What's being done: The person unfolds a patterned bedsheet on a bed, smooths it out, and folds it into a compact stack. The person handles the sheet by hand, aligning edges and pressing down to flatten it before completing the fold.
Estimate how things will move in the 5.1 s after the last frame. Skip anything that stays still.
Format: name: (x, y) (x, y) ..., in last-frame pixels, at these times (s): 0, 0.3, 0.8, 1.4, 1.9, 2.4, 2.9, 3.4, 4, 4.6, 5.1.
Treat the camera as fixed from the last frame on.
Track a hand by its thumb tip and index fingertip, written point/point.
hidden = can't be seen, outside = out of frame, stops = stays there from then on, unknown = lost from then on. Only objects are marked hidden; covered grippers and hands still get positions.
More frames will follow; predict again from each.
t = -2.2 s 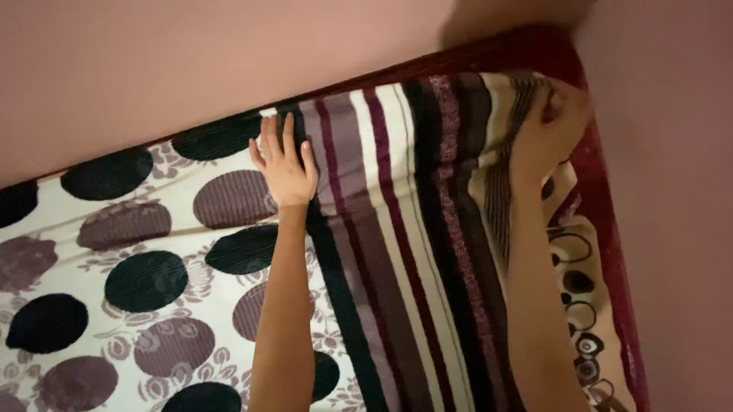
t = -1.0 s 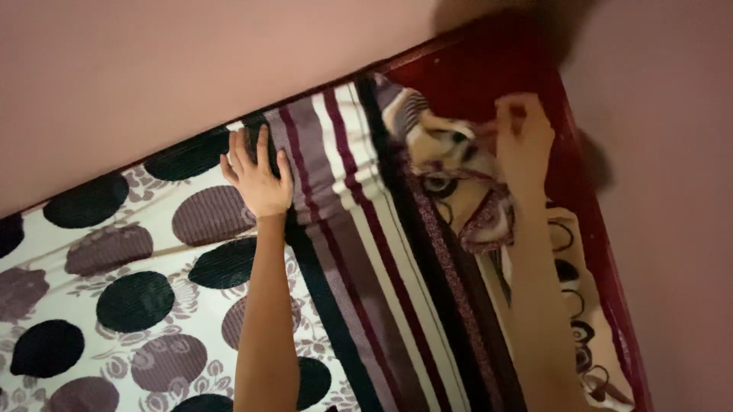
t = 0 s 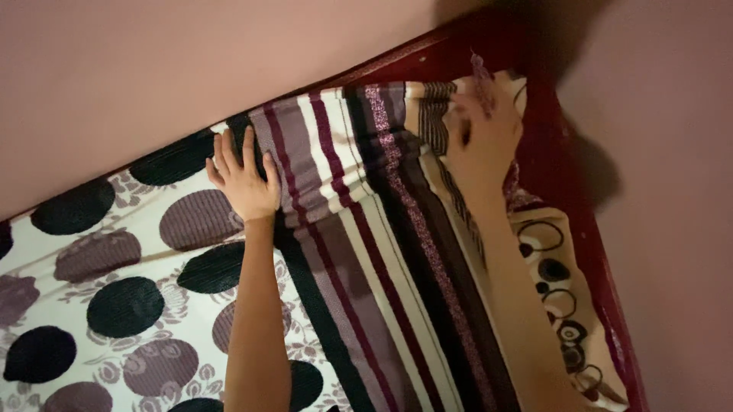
patterned bedsheet with dots and stripes: (298, 269) (299, 266) (318, 250) (311, 228) (310, 225) (309, 225) (310, 229) (301, 253) (337, 267) (328, 317) (164, 284)
left hand: (266, 152)/(250, 128) (266, 150)/(248, 125) (309, 138)/(301, 113) (377, 105)/(365, 76) (377, 102)/(364, 73) (373, 103)/(359, 70) (373, 99)/(358, 70) (372, 98)/(351, 74) (466, 230)/(459, 220) (500, 276)/(497, 248) outside/(450, 385)
right hand: (467, 112)/(461, 94) (507, 110)/(506, 66) (523, 76)/(526, 45) (530, 57)/(530, 15) (522, 34)/outside (526, 22)/outside (533, 22)/(518, 24) (523, 123)/(548, 93) (560, 231)/(560, 225) (566, 236)/(601, 225) (504, 403)/(528, 378)

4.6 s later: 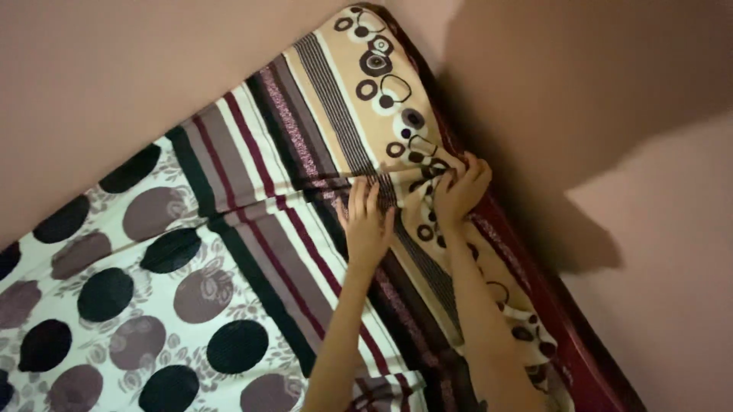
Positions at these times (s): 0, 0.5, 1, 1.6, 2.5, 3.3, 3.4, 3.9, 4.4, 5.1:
patterned bedsheet with dots and stripes: (252, 257) (162, 293) (162, 293) (162, 293) (162, 293) (131, 398) (132, 404) outside outside outside
left hand: (391, 207)/(376, 181) (368, 310)/(338, 285) outside outside outside outside outside outside outside outside
right hand: (452, 170)/(471, 154) (384, 293)/(392, 266) outside outside outside (372, 391)/(357, 373) (374, 396)/(359, 374) outside outside outside

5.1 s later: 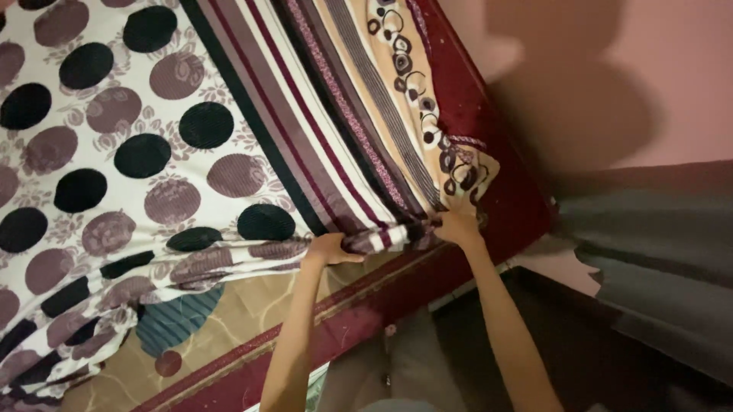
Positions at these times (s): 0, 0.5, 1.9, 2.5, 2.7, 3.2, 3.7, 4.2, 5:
patterned bedsheet with dots and stripes: (189, 149) (209, 106) (254, 8) (254, 11) (252, 27) (249, 63) (260, 91) (324, 109) (380, 129)
left hand: (358, 256)/(345, 244) (354, 104)/(349, 99) outside outside outside (410, 58)/(411, 36) (423, 140)/(422, 116) (448, 136)/(451, 114) (492, 131)/(501, 121)
right hand: (432, 233)/(441, 227) (449, 122)/(453, 113) (427, 100)/(427, 105) (445, 92)/(445, 96) (440, 86)/(441, 97) (434, 64)/(433, 75) (470, 108)/(475, 109) (546, 188)/(550, 189) (576, 268)/(578, 267)

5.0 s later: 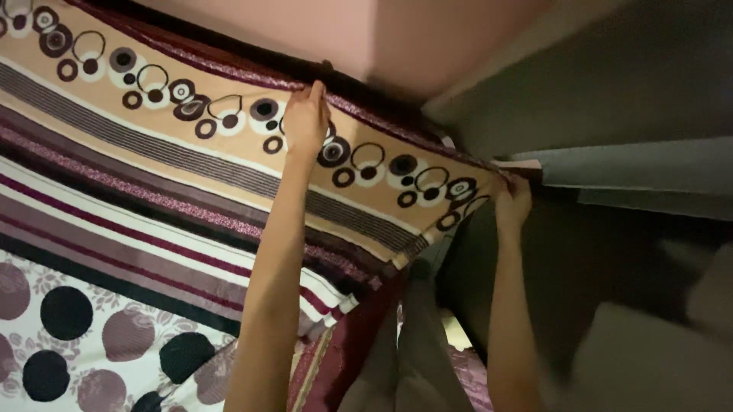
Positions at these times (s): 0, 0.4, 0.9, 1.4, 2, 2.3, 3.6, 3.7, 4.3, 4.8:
patterned bedsheet with dots and stripes: (183, 217) (186, 224) (138, 312) outside outside outside outside outside outside outside
left hand: (324, 106)/(322, 89) (353, 128)/(341, 109) (311, 261)/(293, 255) (243, 397)/(223, 400) outside outside outside outside outside outside
right hand: (500, 182)/(504, 175) (473, 181)/(475, 175) (429, 219)/(443, 205) (312, 331)/(306, 312) (224, 411)/(211, 396) (252, 379)/(254, 360) outside/(282, 384) (291, 391)/(307, 364) (359, 377)/(359, 380) (363, 382)/(367, 380)

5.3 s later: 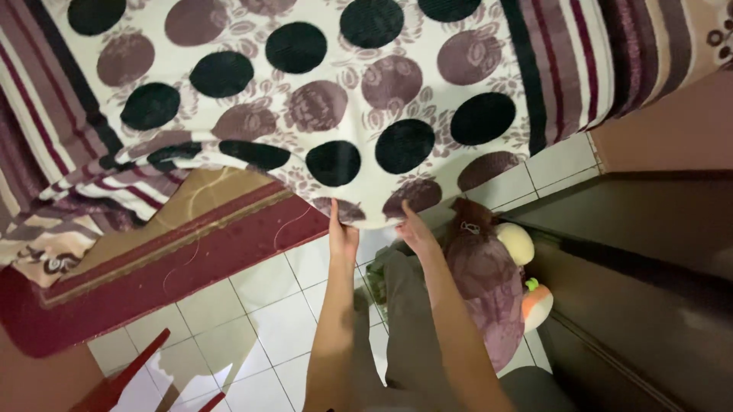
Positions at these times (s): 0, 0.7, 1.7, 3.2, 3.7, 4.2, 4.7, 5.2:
patterned bedsheet with dots and stripes: (315, 80) (266, 116) (257, 147) (129, 197) (146, 178) (52, 230) (38, 263) (128, 239)
left hand: (335, 197)/(341, 194) (252, 264)/(261, 259) (182, 242)/(214, 222) (97, 276)/(93, 273) (69, 274)/(70, 273) outside outside (60, 339)/(62, 342)
right hand: (407, 205)/(401, 216) (370, 220)/(369, 227) (337, 243)/(335, 244) (152, 304)/(182, 306) (211, 275)/(216, 275) (181, 298)/(185, 299) (165, 314)/(177, 311) (211, 313)/(219, 312)

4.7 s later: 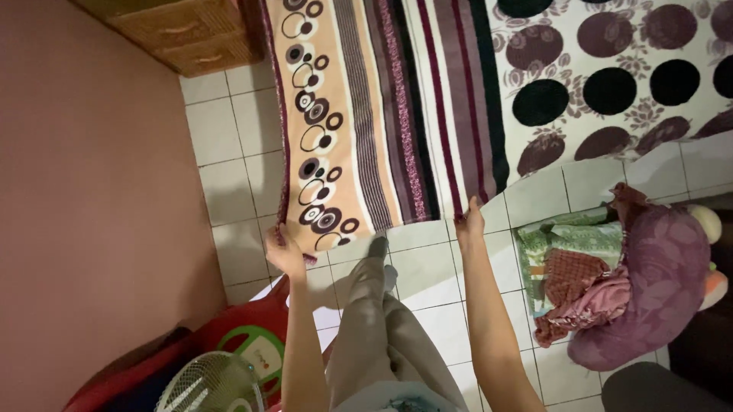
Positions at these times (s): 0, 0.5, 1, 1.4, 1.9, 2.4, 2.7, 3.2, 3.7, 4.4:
patterned bedsheet with dots and stripes: (475, 86) (477, 106) (469, 109) (467, 101) (463, 101) (467, 51) (481, 54) (531, 25) (531, 25) outside
left hand: (281, 224)/(280, 229) (288, 218)/(287, 221) (286, 200)/(279, 198) (309, 176)/(296, 167) (280, 184)/(275, 184) (472, 132)/(471, 114) (490, 144)/(493, 121) (532, 130)/(531, 119) (628, 100)/(633, 76) (706, 107)/(727, 85)
right hand: (473, 191)/(463, 198) (473, 213)/(470, 216) (464, 217)/(463, 220) (460, 220)/(458, 223) (444, 225)/(449, 222) (550, 166)/(527, 173) (530, 193)/(521, 195) (615, 163)/(579, 171) (641, 174)/(607, 183) (724, 141)/(687, 143)

